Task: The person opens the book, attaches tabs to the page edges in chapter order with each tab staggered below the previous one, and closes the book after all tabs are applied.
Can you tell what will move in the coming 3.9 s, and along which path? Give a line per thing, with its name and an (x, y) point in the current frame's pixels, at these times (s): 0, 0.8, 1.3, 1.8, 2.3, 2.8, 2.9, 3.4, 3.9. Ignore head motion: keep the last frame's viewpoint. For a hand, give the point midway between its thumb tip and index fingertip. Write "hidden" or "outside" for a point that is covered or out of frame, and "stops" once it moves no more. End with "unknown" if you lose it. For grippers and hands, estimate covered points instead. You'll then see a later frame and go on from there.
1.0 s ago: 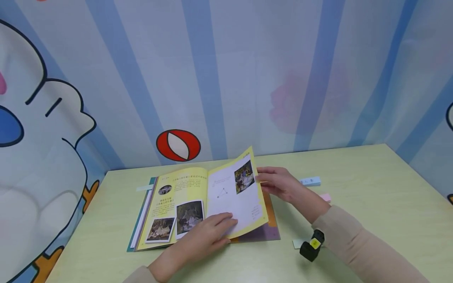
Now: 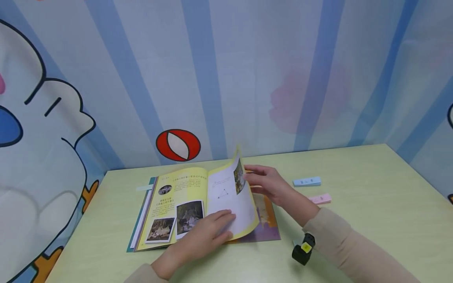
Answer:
left hand: (233, 217) (239, 198) (234, 192) (225, 191) (205, 188) (186, 192) (181, 193) (169, 200) (157, 207)
right hand: (242, 169) (232, 174) (226, 178) (219, 179) (212, 183) (210, 190) (208, 192) (203, 199) (199, 209)

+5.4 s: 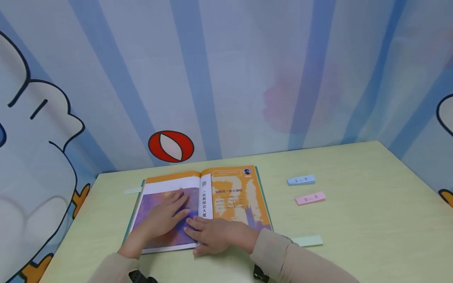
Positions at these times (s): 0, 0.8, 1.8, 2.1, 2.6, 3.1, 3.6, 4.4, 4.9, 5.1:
left hand: (192, 198) (204, 184) (206, 183) (208, 182) (225, 183) (238, 188) (248, 192) (271, 192) (278, 194) (283, 195)
right hand: (191, 234) (193, 231) (192, 252) (199, 255) (225, 227) (255, 208) (282, 195) (299, 188) (306, 186) (305, 186)

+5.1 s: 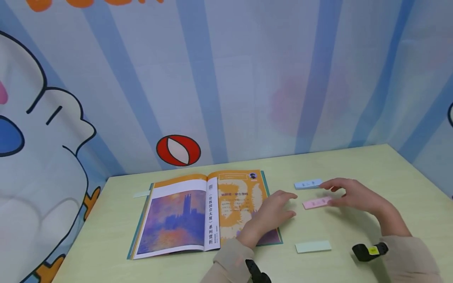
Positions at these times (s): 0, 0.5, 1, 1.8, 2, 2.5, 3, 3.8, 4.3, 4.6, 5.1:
pink sticky tab pad: (317, 203) (317, 203) (318, 205) (313, 206) (309, 206) (298, 207) (288, 218) (272, 235) (269, 236) (266, 236) (264, 234)
pink labeled chapter tab: (317, 202) (317, 202) (318, 204) (313, 205) (310, 205) (298, 206) (288, 218) (272, 235) (268, 236) (265, 236) (261, 237)
left hand: (291, 199) (299, 201) (303, 201) (300, 202) (296, 201) (286, 204) (276, 216) (264, 232) (262, 231) stops
right hand: (315, 191) (312, 196) (309, 200) (304, 202) (301, 202) (291, 205) (282, 215) (272, 228) (273, 226) (271, 230) (267, 236)

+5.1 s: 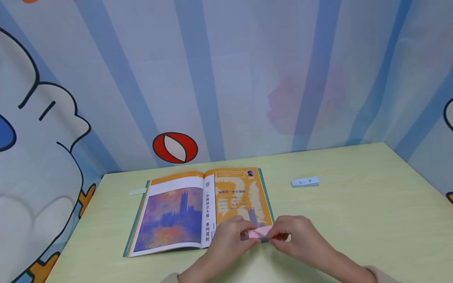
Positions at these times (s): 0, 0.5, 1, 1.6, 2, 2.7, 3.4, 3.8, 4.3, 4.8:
pink sticky tab pad: (261, 232) (261, 232) (261, 231) (262, 230) (262, 230) (301, 224) (304, 229) stops
pink labeled chapter tab: (258, 234) (256, 235) (257, 237) (256, 240) (258, 242) (275, 202) (275, 192) (269, 187) stops
left hand: (256, 227) (256, 228) (256, 227) (254, 227) (256, 226) (288, 218) (287, 219) (262, 205) (257, 197) (262, 197)
right hand: (264, 234) (262, 237) (259, 241) (260, 243) (266, 231) (284, 195) (278, 184) (272, 179) stops

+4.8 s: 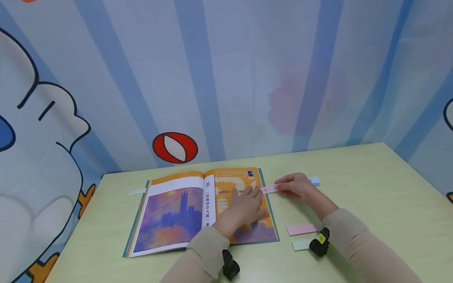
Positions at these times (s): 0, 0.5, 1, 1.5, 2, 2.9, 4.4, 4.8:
left hand: (263, 197) (263, 196) (263, 192) (263, 191) (257, 193) (262, 196) (237, 211) (233, 223)
right hand: (271, 181) (271, 182) (272, 182) (271, 182) (271, 182) (272, 182) (268, 195) (267, 202)

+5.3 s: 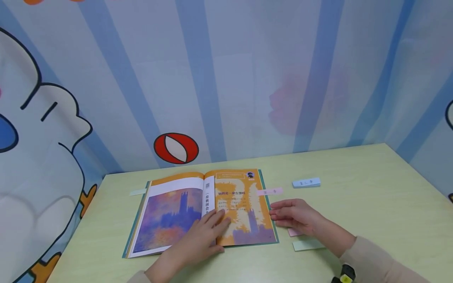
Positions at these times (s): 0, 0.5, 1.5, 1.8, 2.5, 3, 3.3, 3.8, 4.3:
left hand: (229, 225) (231, 226) (245, 225) (245, 225) (244, 224) stops
right hand: (269, 203) (268, 203) (266, 203) (266, 203) (264, 198) (262, 196) (261, 194) (259, 190) (257, 187)

